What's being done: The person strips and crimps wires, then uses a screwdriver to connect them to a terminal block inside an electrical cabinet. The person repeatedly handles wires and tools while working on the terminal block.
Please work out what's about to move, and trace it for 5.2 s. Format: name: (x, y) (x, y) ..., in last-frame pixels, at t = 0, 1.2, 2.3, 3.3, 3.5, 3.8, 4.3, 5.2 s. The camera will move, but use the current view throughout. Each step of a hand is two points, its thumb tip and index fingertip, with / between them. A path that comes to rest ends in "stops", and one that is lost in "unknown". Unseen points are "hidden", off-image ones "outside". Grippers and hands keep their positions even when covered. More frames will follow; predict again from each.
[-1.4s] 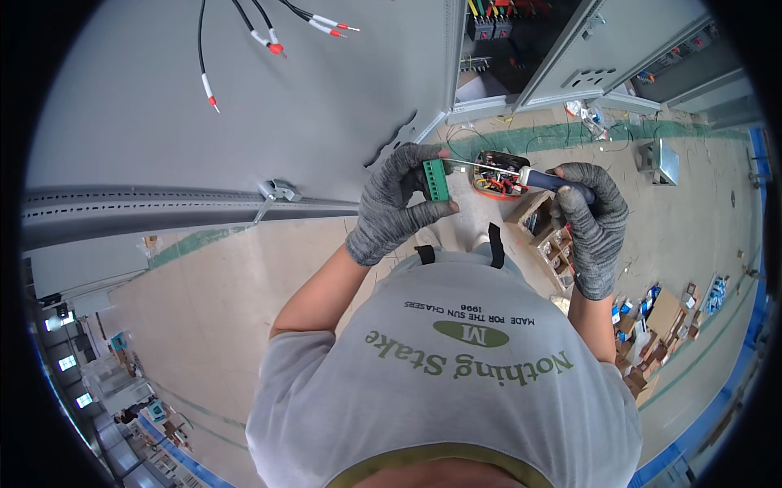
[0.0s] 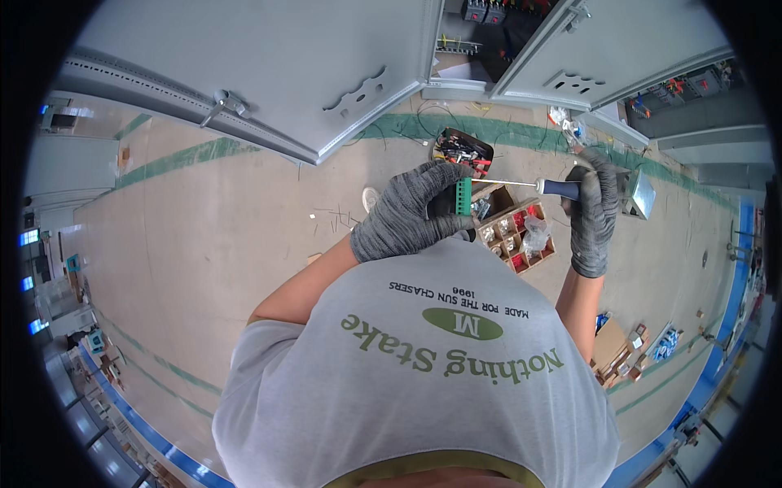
green terminal block: (463, 196) (468, 182) (467, 195) (465, 192) (464, 193) (459, 195) (462, 204) (442, 195)
blue and white handled screwdriver: (540, 185) (555, 190) (552, 197) (533, 198) (533, 197) (538, 197) (542, 199) (519, 183)
left hand: (471, 225)/(466, 173) (473, 212)/(480, 169) (475, 228)/(475, 178) (470, 217)/(471, 168) (466, 217)/(470, 169) (465, 222)/(468, 170) (471, 233)/(470, 180) (455, 224)/(452, 173)
right hand: (587, 179)/(577, 149) (597, 195)/(588, 165) (595, 190)/(578, 193) (574, 190)/(556, 201) (571, 189)/(557, 200) (572, 202)/(566, 196) (595, 190)/(584, 154) (569, 182)/(558, 143)

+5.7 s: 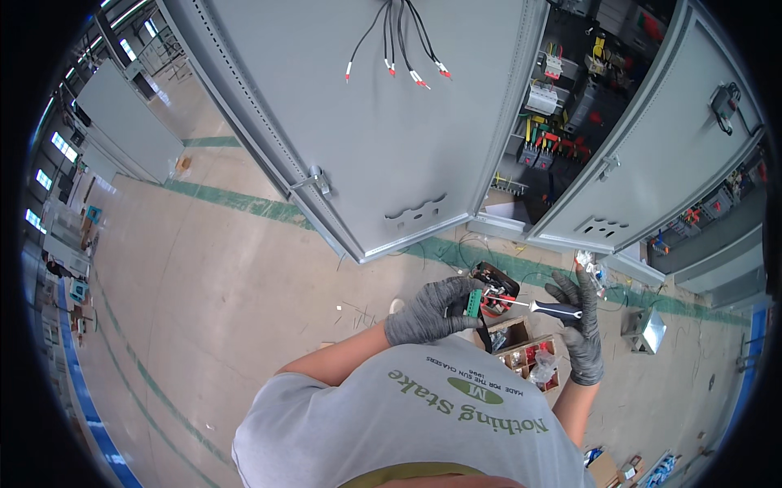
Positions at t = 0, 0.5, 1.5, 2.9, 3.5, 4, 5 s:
left hand: (479, 325)/(482, 286) (475, 336)/(481, 295) (473, 335)/(480, 295) (473, 334)/(477, 296) (476, 337)/(481, 296) (464, 331)/(469, 293) (489, 331)/(494, 290)
right hand: (576, 308)/(568, 277) (574, 308)/(569, 281) (572, 298)/(569, 284) (559, 312)/(549, 320) (559, 307)/(550, 320) (552, 321)/(553, 306) (585, 296)/(571, 283)

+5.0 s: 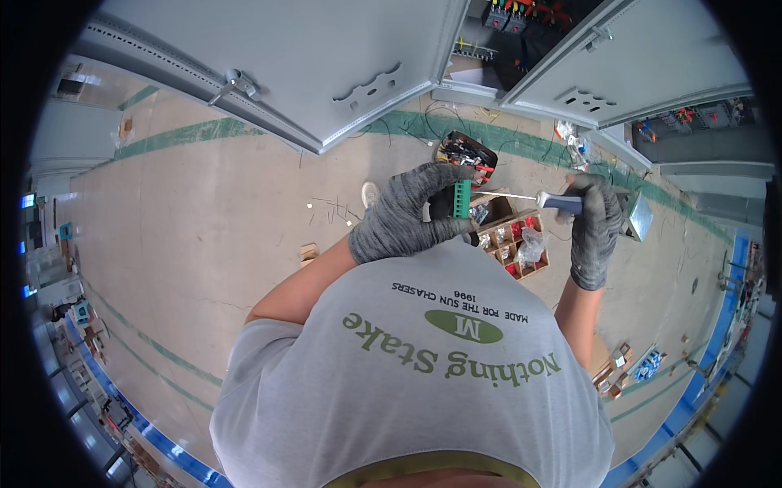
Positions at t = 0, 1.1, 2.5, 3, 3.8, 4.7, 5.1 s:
green terminal block: (462, 199) (405, 136) (375, 113) (374, 118) (366, 125) (356, 120) (358, 114)
blue and white handled screwdriver: (540, 199) (495, 167) (460, 125) (462, 132) (470, 146) (453, 135) (448, 129)
left hand: (469, 230)/(472, 176) (402, 166)/(425, 114) (375, 143)/(393, 91) (370, 148)/(391, 102) (362, 153)/(385, 106) (353, 148)/(374, 101) (355, 145)/(377, 97)
right hand: (593, 193)/(571, 169) (540, 167)/(547, 147) (496, 129)/(510, 110) (504, 138)/(503, 136) (519, 138)/(542, 117) (488, 122)/(521, 106) (489, 128)/(495, 120)

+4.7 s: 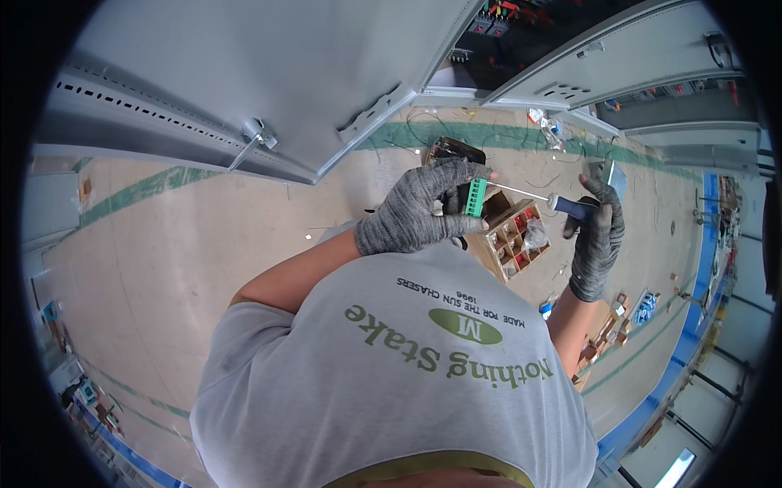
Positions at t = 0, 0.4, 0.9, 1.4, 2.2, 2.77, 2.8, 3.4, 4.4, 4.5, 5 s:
green terminal block: (475, 198) (475, 191) (474, 187) (473, 190) (476, 189) (476, 185) stops
left hand: (482, 228)/(488, 176) (482, 225)/(490, 171) (479, 221)/(487, 165) (476, 224)/(485, 171) (478, 221)/(488, 169) (479, 220)/(490, 169) (478, 219)/(490, 168) (482, 212)/(491, 156) stops
right hand: (597, 205)/(594, 170) (594, 207)/(585, 190) (592, 217)/(580, 208) (590, 218)/(579, 208) (606, 210)/(594, 170) (605, 209)/(592, 178) (607, 210)/(592, 176) (601, 209)/(596, 167) (611, 203)/(600, 157) (599, 214)/(588, 174) (594, 206)/(587, 190)

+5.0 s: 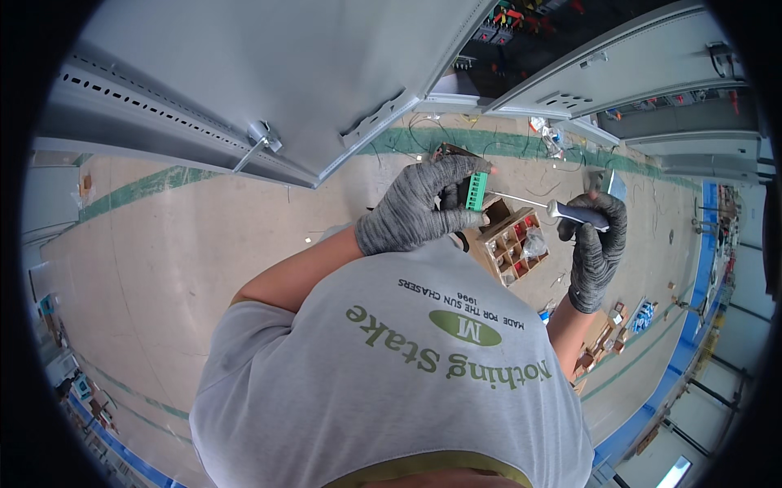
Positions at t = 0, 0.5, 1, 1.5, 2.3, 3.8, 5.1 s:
green terminal block: (475, 192) (474, 187) (469, 188) (460, 187) (458, 180) (464, 177) (488, 185)
left hand: (479, 223)/(490, 168) (474, 221)/(489, 163) (474, 219)/(484, 168) (462, 222)/(480, 172) (461, 206)/(475, 171) (449, 190)/(483, 174) (488, 217)/(501, 168)
right hand: (595, 215)/(588, 199) (586, 217)/(577, 210) (581, 224)/(575, 215) (573, 239)/(574, 223) (563, 241)/(564, 226) (568, 230)/(569, 202) (609, 208)/(593, 179)

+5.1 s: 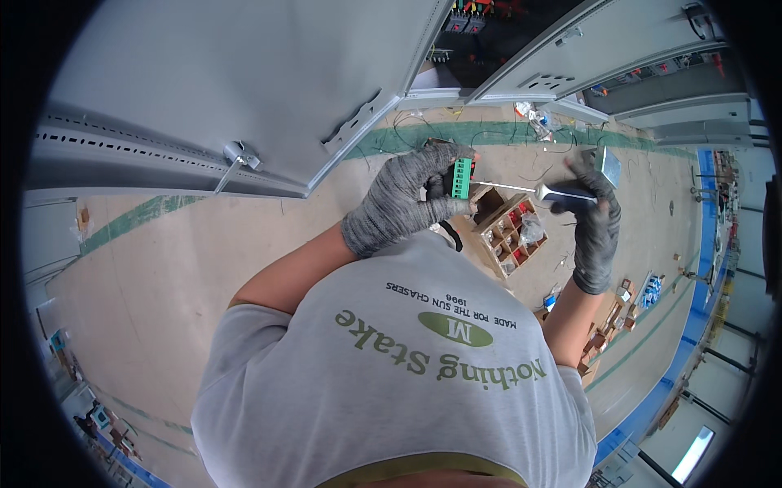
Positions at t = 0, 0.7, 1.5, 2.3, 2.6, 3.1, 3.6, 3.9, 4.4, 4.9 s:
green terminal block: (461, 178) (456, 181) (457, 173) (453, 174) (455, 178) (452, 173) (438, 169) (443, 172) (449, 169) (455, 168)
blue and white handled screwdriver: (541, 192) (538, 190) (539, 183) (538, 186) (540, 191) (537, 193) (526, 197) (530, 199) (530, 197) (537, 189)
left hand: (464, 211)/(472, 159) (461, 215)/(467, 157) (463, 206)/(468, 152) (463, 206)/(466, 151) (466, 207)/(468, 153) (463, 207)/(466, 151) (451, 203)/(461, 152) (451, 207)/(461, 146) (454, 203)/(462, 151) (464, 201)/(468, 148)
right hand: (592, 188)/(573, 159) (588, 176)/(577, 147) (600, 186)/(585, 139) (586, 189)/(570, 156) (589, 194)/(571, 169) (581, 191)/(561, 191) (574, 197)/(558, 191) (574, 197)/(560, 200) (564, 203)/(556, 196) (616, 186)/(581, 137)

